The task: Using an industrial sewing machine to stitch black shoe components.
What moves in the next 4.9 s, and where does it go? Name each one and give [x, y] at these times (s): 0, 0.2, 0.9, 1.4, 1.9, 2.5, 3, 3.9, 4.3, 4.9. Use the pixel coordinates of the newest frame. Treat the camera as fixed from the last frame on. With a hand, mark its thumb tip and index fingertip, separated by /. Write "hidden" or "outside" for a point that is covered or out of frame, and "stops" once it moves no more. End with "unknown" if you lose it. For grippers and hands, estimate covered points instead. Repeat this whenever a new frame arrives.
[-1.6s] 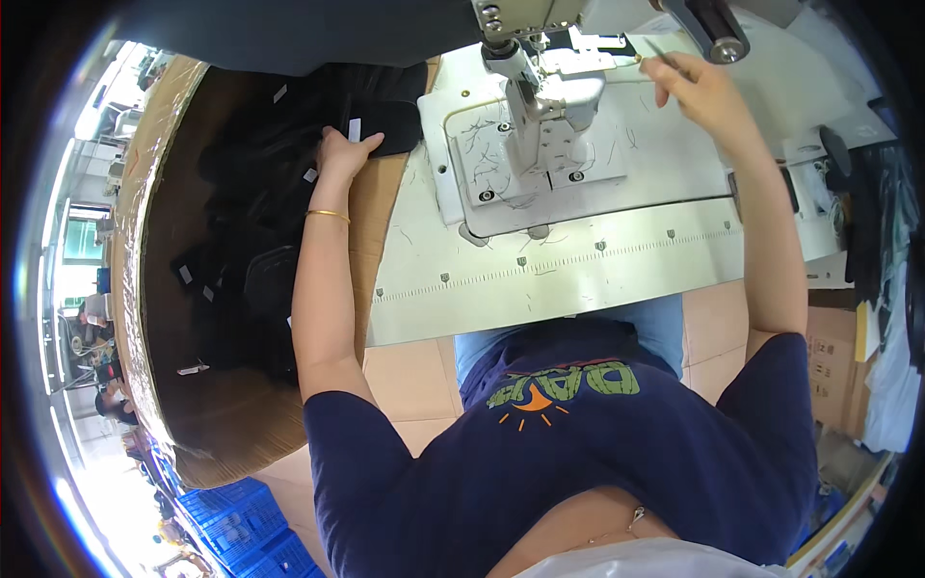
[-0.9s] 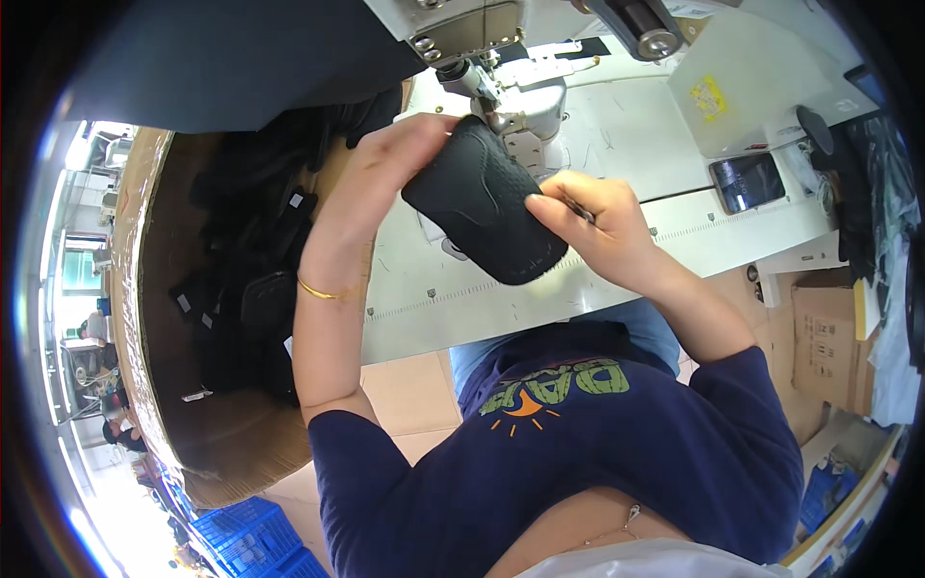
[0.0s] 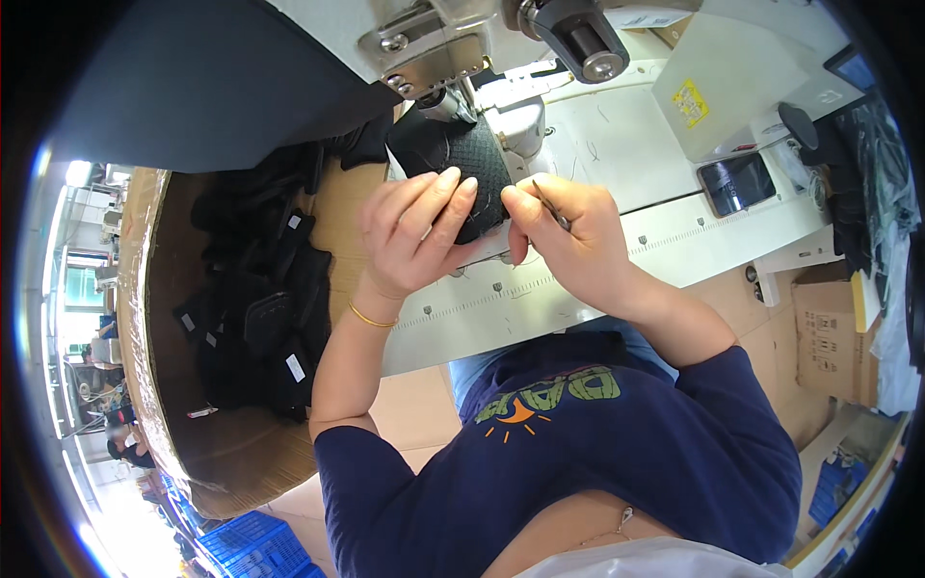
metal thread snips: [552, 208] [546, 194] [526, 148] [539, 139] [555, 137] [550, 137] [540, 231] [543, 239] [528, 214] [658, 53]
black shoe tongue: [451, 171] [450, 167] [415, 138] [429, 147] [452, 168] [436, 140] [436, 144] [481, 249] [489, 259] [635, 96]
left hand: [465, 198]/[465, 172] [450, 185]/[466, 164] [435, 171]/[453, 132] [470, 170]/[462, 143] [487, 204]/[491, 181] [459, 166]/[474, 140] [430, 164]/[429, 128] [444, 232]/[462, 208] [457, 238]/[475, 216] [297, 303]/[260, 323]
right hand: [505, 196]/[515, 226] [502, 186]/[507, 223] [482, 148]/[471, 168] [496, 145]/[490, 181] [507, 140]/[512, 190] [504, 145]/[498, 185] [526, 203]/[500, 213] [523, 232]/[518, 236] [518, 219]/[507, 232] [640, 70]/[632, 72]

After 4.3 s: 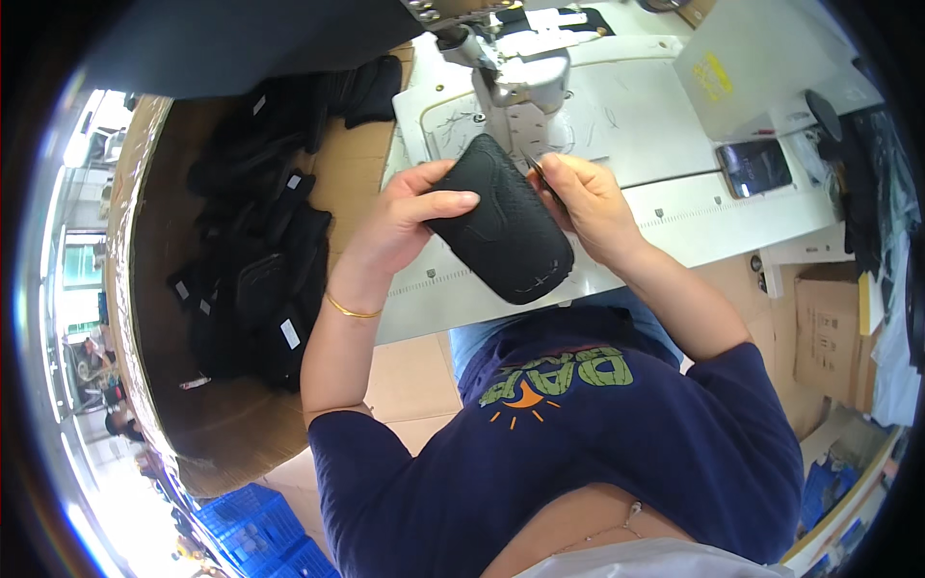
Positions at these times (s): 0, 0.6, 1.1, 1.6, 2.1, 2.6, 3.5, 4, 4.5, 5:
metal thread snips: [543, 176] [682, 30] [645, 84] [572, 188] [556, 112] [571, 166] [550, 103] [563, 97] [566, 93] [573, 93]
black shoe tongue: [500, 221] [657, 69] [629, 65] [586, 62] stops
black shoe tongue: hidden [273, 271] [372, 194] [476, 191] [473, 130] [469, 121] [438, 93] [430, 92] [467, 109] [445, 91]
black shoe tongue: hidden hidden [295, 214] [314, 191] stops
black shoe tongue: hidden hidden [330, 283] [345, 254] stops
left hand: [467, 197]/[486, 176] [294, 267]/[255, 288] [405, 194]/[344, 186] [462, 197]/[454, 148] [433, 60]/[445, 57] [403, 80]/[405, 66] [448, 110]/[465, 80] [512, 119]/[491, 94] [489, 162]/[492, 137] [508, 119]/[500, 93]
right hand: [533, 180]/[519, 194] [663, 45]/[654, 46] [612, 6]/outside [541, 181]/[548, 163] [507, 110]/[521, 138] [519, 145]/[537, 175] [507, 103]/[494, 136] [518, 97]/[510, 143] [519, 99]/[517, 145] [527, 92]/[523, 141]

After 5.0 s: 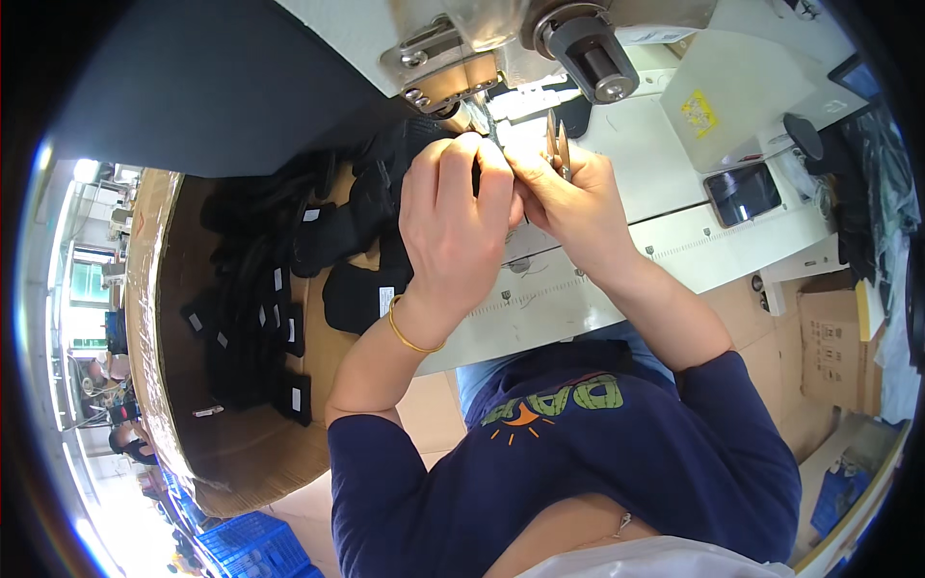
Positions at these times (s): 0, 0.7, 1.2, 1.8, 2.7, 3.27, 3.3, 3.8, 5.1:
metal thread snips: [558, 147] [547, 233] [523, 237] [556, 269] [614, 175] [539, 227] [549, 225] [557, 182] [529, 173]
black shoe tongue: [441, 156] [433, 161] [481, 279] [493, 247] [614, 224] [573, 112] stops
black shoe tongue: hidden hidden [382, 203] [382, 203] [392, 202] [483, 281] [483, 276] [468, 185] [446, 157]
left hand: [500, 175]/[491, 153] [438, 185]/[434, 150] [459, 248]/[481, 221] [459, 231]/[481, 208] [419, 215]/[399, 185] [442, 256]/[460, 234] [441, 230]/[452, 199] [432, 118]/[449, 114] [437, 172]/[461, 143]
right hand: [516, 150]/[514, 196] [527, 210]/[514, 219] [519, 245]/[529, 224] [527, 281]/[530, 258] [597, 194]/[598, 195] [518, 225]/[522, 249] [520, 234]/[526, 258] [515, 186]/[523, 212] [492, 167]/[503, 209]

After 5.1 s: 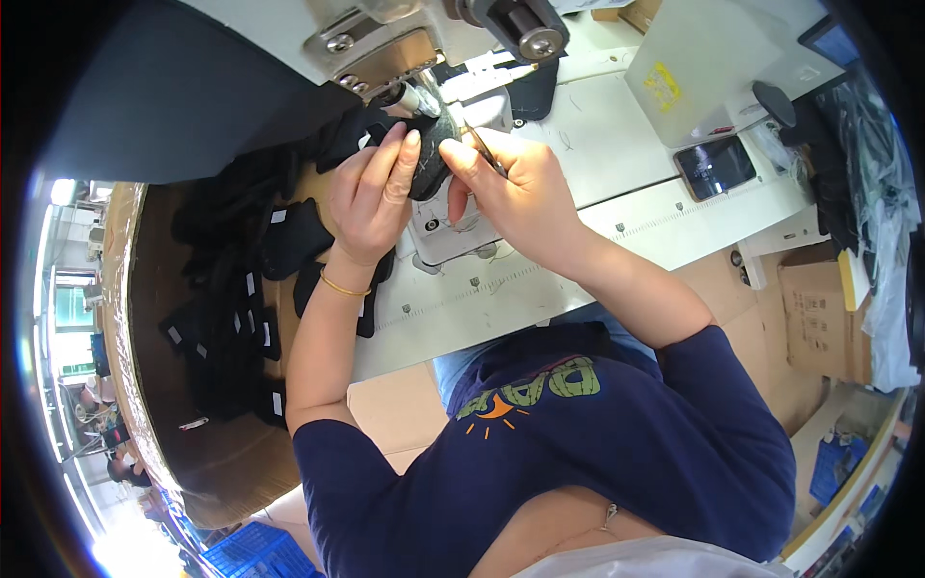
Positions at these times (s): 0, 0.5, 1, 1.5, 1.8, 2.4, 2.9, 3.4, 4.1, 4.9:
metal thread snips: [487, 156] [494, 141] [491, 137] [508, 127] [511, 127] [529, 153] [493, 212] [493, 306] [489, 219] [515, 195]
black shoe tongue: [402, 147] [374, 152] [399, 149] [405, 160] [393, 147] [402, 139] [435, 259] [439, 251] [458, 261] [534, 93]
black shoe tongue: [375, 169] [375, 169] [375, 169] [375, 169] [375, 169] [375, 169] [375, 169] [375, 169] [375, 169] [402, 266]
left hand: [397, 163]/[417, 132] [420, 175]/[427, 141] [435, 166]/[422, 144] [452, 195]/[454, 173] [452, 163]/[452, 149] [422, 154]/[425, 127] [410, 217]/[424, 192] [418, 212]/[442, 192] [440, 232]/[455, 215] [365, 225]/[388, 225]
right hand: [448, 153]/[463, 196] [459, 142]/[457, 182] [457, 143]/[456, 185] [467, 135]/[473, 183] [469, 132]/[471, 182] [482, 149]/[458, 178] [482, 221]/[494, 204] [483, 303]/[487, 273] [489, 207]/[486, 228] [494, 188]/[483, 208]

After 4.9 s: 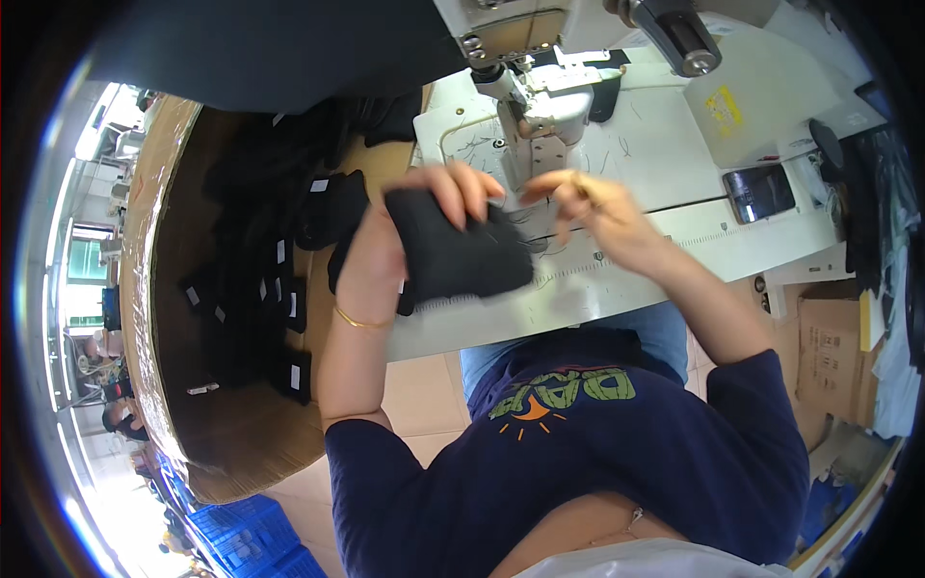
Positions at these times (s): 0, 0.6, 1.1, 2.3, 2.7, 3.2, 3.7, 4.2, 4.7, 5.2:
metal thread snips: [581, 191] [591, 161] [578, 178] [584, 128] [577, 130] [596, 123] [594, 131] [571, 185] [549, 234] [551, 212]
black shoe tongue: [460, 246] [498, 163] [494, 150] [462, 120] [488, 120] [502, 131] [497, 120] [477, 178] [508, 235] [519, 244]
left hand: [436, 196]/[457, 201] [469, 87]/[481, 83] [445, 89]/[442, 78] [518, 152]/[514, 126] [497, 160]/[489, 118] [523, 167]/[528, 138] [500, 148]/[522, 119] [461, 166]/[458, 141] [485, 206]/[494, 180] [485, 217]/[500, 196]
right hand: [563, 180]/[545, 199] [546, 154]/[549, 196] [541, 164]/[553, 204] [542, 125]/[531, 172] [542, 123]/[521, 160] [551, 124]/[551, 169] [550, 132]/[542, 170] [569, 191]/[557, 204] [543, 260]/[560, 225] [556, 208]/[548, 216]

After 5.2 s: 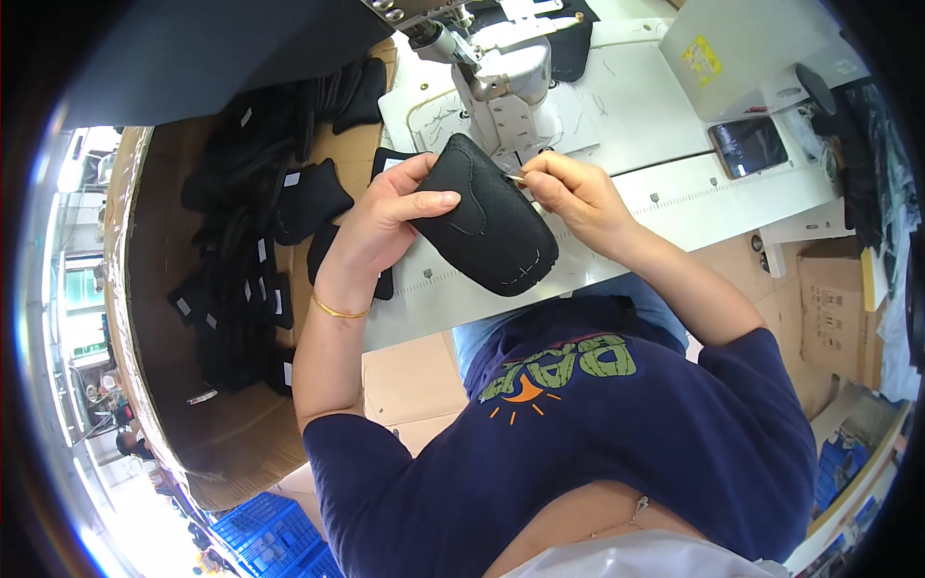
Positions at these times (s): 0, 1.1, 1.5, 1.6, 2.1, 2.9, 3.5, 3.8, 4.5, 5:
metal thread snips: [522, 181] [542, 189] [540, 114] [540, 106] [557, 155] [518, 94] [534, 84] [541, 80] [547, 74] [534, 126]
black shoe tongue: [486, 217] [570, 45] stops
black shoe tongue: [393, 168] [452, 168] [458, 135] [458, 132] [466, 122] [413, 95] [418, 94] [427, 118] [422, 90] [426, 99]
left hand: [450, 193]/[466, 170] [412, 177]/[406, 133] [414, 63]/[426, 52] [417, 60]/[429, 50] [432, 127]/[423, 101] [419, 115]/[440, 74] [458, 119]/[449, 87] [450, 163]/[451, 136] [485, 112]/[481, 85] [427, 107]/[428, 78]
right hand: [526, 176]/[520, 186] [504, 191]/[514, 198] [495, 125]/[510, 143] [497, 113]/[505, 137] [508, 145]/[519, 169] [485, 100]/[482, 141] [495, 88]/[490, 136] [494, 90]/[496, 140] [503, 84]/[508, 132] [519, 126]/[485, 151]

